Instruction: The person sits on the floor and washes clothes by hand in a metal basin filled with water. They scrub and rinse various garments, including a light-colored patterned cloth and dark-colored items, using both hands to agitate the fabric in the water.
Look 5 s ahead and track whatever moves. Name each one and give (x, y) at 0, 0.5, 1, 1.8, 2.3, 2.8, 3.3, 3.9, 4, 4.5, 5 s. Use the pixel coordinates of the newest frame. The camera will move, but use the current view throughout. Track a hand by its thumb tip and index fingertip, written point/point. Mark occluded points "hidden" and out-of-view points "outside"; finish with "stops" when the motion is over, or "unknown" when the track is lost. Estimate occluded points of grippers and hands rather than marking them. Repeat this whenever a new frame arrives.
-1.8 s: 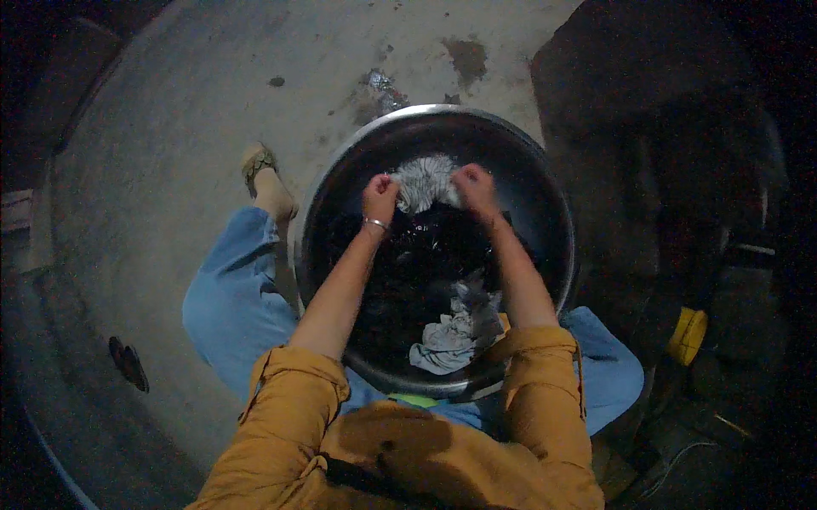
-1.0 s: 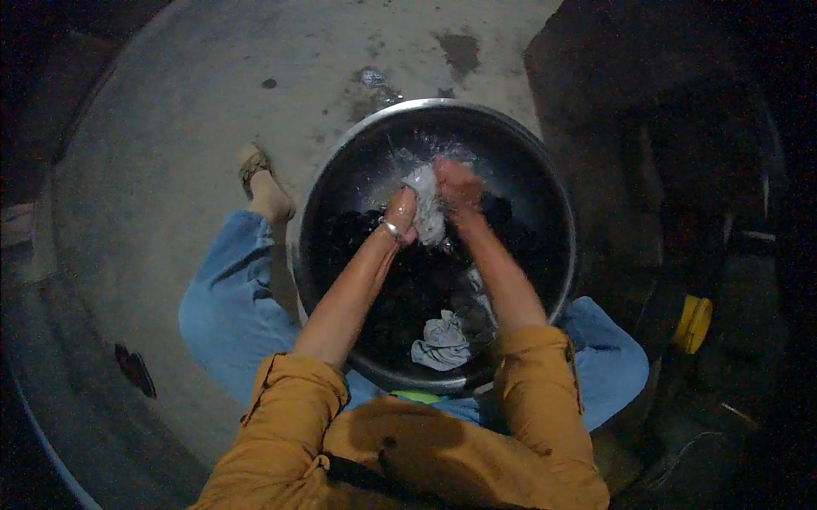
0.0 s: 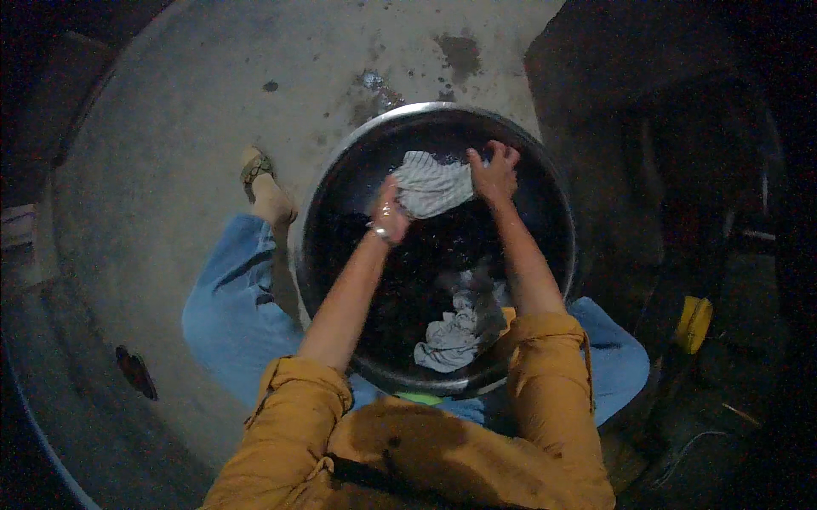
light striped cloth: (431, 185) (381, 203) (428, 185) (424, 184) (399, 202) (417, 180) (418, 188) (440, 183) stops
black garment: (444, 245) (444, 245) (444, 245) (444, 245) (444, 245) (444, 245) (444, 245) (436, 237) (445, 232) (383, 265) (425, 259)
left hand: (387, 178)/(407, 176) (369, 178)/(394, 187) (377, 185)/(395, 188) (362, 185)/(385, 190) (383, 186)/(406, 197) (370, 187)/(397, 192) (393, 171)/(415, 167) (402, 194)/(383, 193) (405, 197)/(388, 197) (399, 238)/(401, 207) (412, 193)/(408, 184)
right hand: (477, 150)/(491, 150) (364, 250)/(369, 245) (463, 162)/(484, 156) (465, 150)/(483, 153) (368, 225)/(375, 224) (436, 176)/(446, 169) (438, 152)/(439, 159) (467, 228)/(491, 208) (470, 247)/(486, 229) (417, 225)/(427, 226) (481, 186)/(506, 176)

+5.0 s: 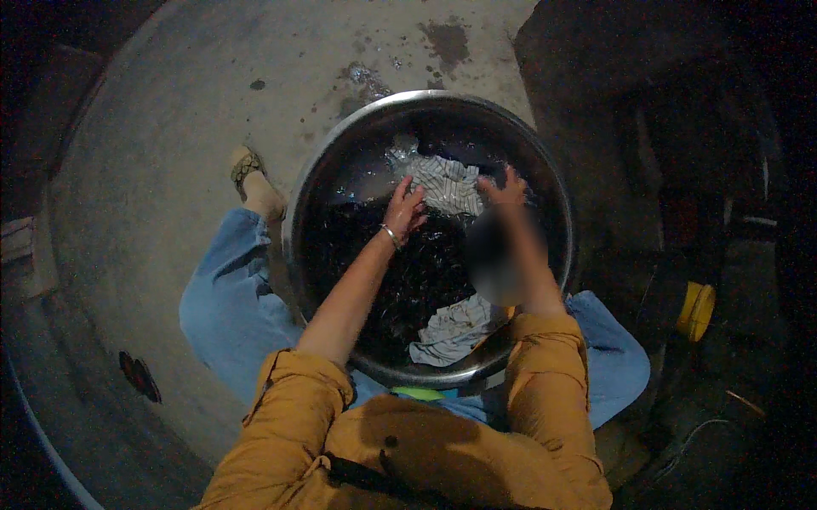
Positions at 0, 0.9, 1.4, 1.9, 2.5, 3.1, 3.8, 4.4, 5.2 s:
light striped cloth: (444, 182) (436, 210) (440, 181) (435, 179) (450, 197) (432, 198) (402, 187) (428, 179) (436, 186)
left hand: (420, 188)/(414, 180) (407, 199)/(386, 185) (405, 185)/(394, 164) (405, 163)/(399, 163) (386, 177)/(383, 176) (413, 173)/(427, 182) (400, 169)/(426, 173) (388, 175)/(421, 189) (397, 179)/(421, 188)
right hand: (485, 183)/(509, 174) (514, 190)/(520, 194) (507, 176)/(506, 179) (454, 178)/(464, 174) (485, 183)/(500, 175) (431, 165)/(437, 166) (381, 217)/(386, 210) (432, 196)/(441, 186) (460, 181)/(467, 175)

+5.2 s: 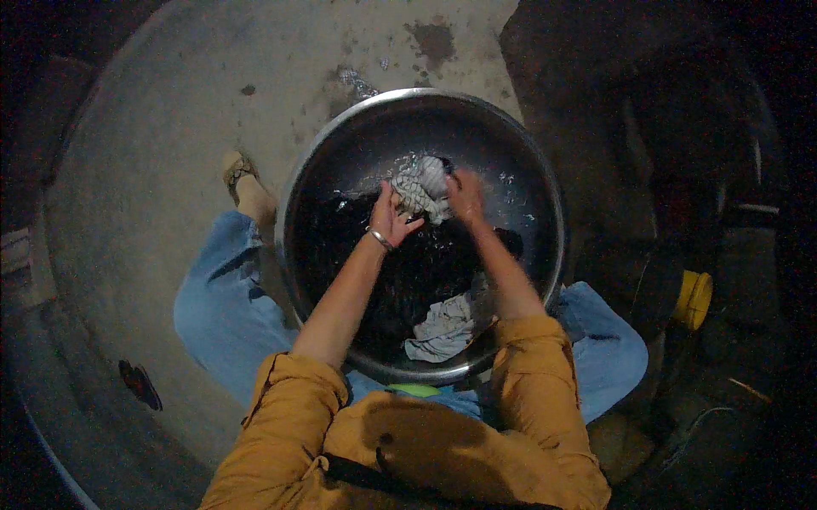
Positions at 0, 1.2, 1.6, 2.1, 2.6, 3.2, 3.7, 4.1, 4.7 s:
light striped cloth: (423, 186) (397, 190) (437, 189) (390, 193) (429, 197) (433, 194) (440, 190) (415, 201) (441, 176)
left hand: (383, 180)/(407, 188) (388, 186)/(407, 189) (415, 203)/(419, 197) (392, 195)/(406, 189) (380, 183)/(401, 190) (405, 171)/(428, 174) (397, 196)/(395, 189) (403, 188)/(377, 165) (396, 185)/(380, 176)
right hand: (446, 181)/(454, 174) (367, 224)/(369, 207) (465, 160)/(479, 156) (378, 218)/(379, 207) (458, 180)/(472, 172) (449, 154)/(455, 153) (421, 211)/(427, 206) (441, 190)/(443, 195) (474, 179)/(494, 177)

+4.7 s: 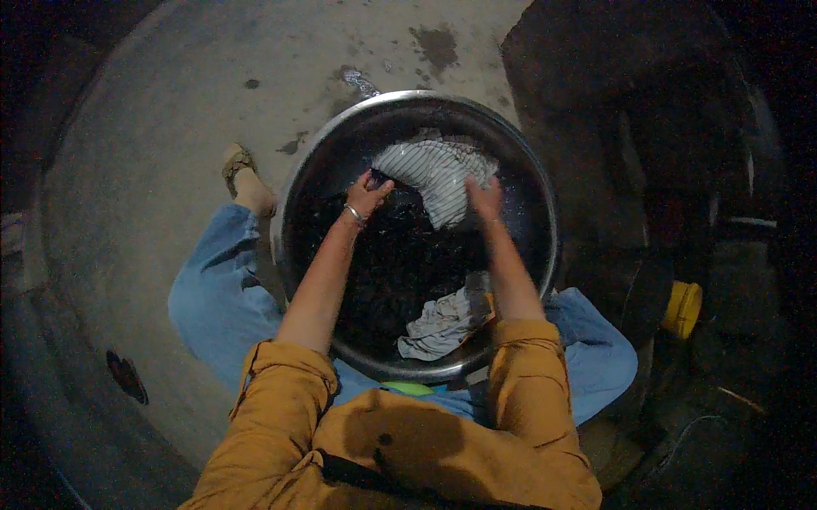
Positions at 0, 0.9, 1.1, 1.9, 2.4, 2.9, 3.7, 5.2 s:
light striped cloth: (437, 175) (407, 171) (436, 190) (413, 197) (396, 188) (428, 183) (407, 186) (374, 189)
left hand: (391, 182)/(375, 175) (387, 167)/(408, 174) (409, 177)/(422, 183) (403, 181)/(419, 181) (374, 177)/(398, 179) (396, 178)/(409, 183) (407, 182)/(422, 178) (368, 172)/(393, 183)
right hand: (469, 178)/(490, 176) (388, 201)/(395, 196) (460, 164)/(470, 162) (422, 169)/(430, 170) (393, 206)/(400, 197) (456, 158)/(471, 157) (417, 164)/(426, 164) (360, 227)/(365, 215)

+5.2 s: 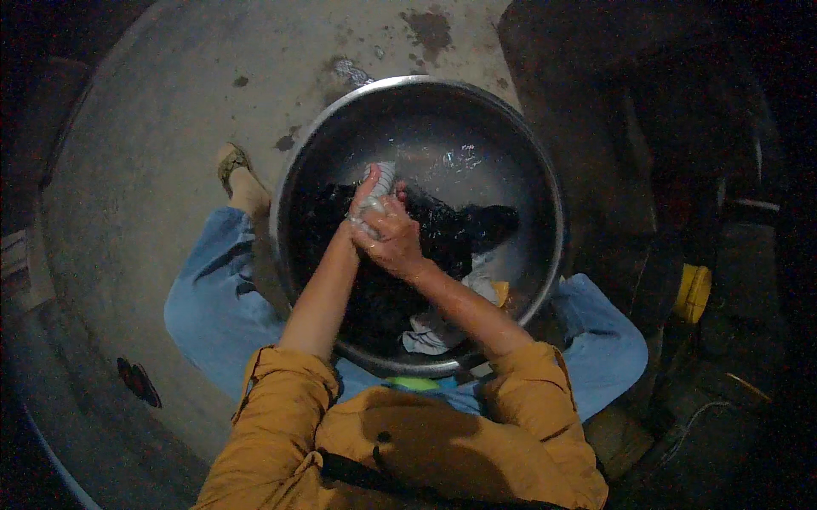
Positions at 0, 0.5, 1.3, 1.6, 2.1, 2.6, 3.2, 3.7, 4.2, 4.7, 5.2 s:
light striped cloth: (379, 187) (421, 228) (413, 329) stops
black garment: (449, 235) (449, 235) (449, 235) (426, 244) (442, 220) (428, 181) (481, 185) (454, 208) (479, 188) (473, 193) (453, 176)
left hand: (372, 164)/(398, 175) (425, 191)/(427, 204) (397, 312)/(398, 301) (398, 280)/(399, 259) (421, 183)/(417, 170) (390, 161)/(363, 119) (387, 181)/(408, 192) (405, 227)/(396, 221) (432, 211)/(410, 168) (394, 198)/(384, 189) (337, 191)/(349, 176)
right hand: (364, 222)/(369, 209) (426, 189)/(425, 195) (428, 280)/(416, 269) (436, 260)/(433, 251) (454, 183)/(469, 140) (466, 140)/(478, 132) (522, 132)/(537, 119) (474, 193)/(482, 181) (497, 114)/(502, 109) (497, 175)/(507, 172) (520, 150)/(528, 154)

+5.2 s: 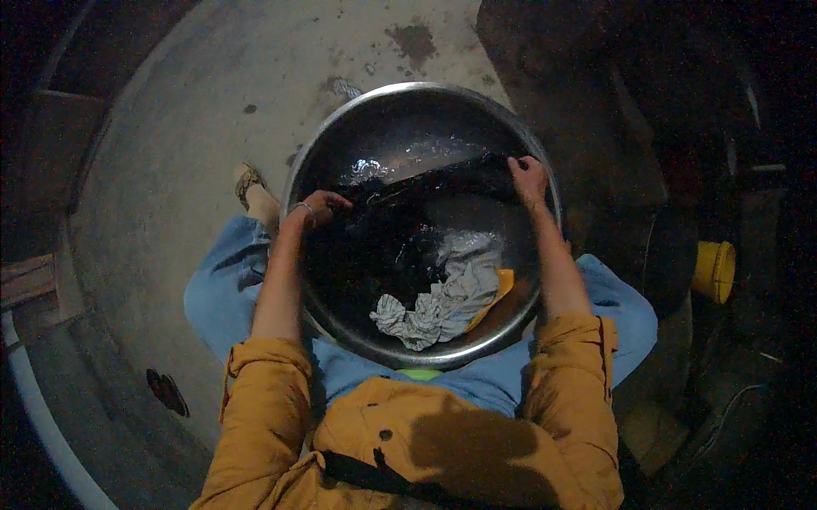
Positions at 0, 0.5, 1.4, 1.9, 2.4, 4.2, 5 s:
black garment: (434, 186) (412, 176) (440, 197) (375, 196) (454, 206) (439, 211) (433, 203)
left hand: (343, 210)/(353, 195) (393, 138)/(403, 136) (395, 195)/(395, 189) (371, 187)/(392, 186) (415, 196)/(414, 207) (403, 193)/(426, 202) (389, 191)/(416, 199)
right hand: (513, 158)/(523, 161) (445, 129)/(454, 124) (484, 170)/(495, 164) (364, 234)/(367, 223) (471, 190)/(479, 174) (469, 191)/(483, 181) (469, 183)/(480, 168)

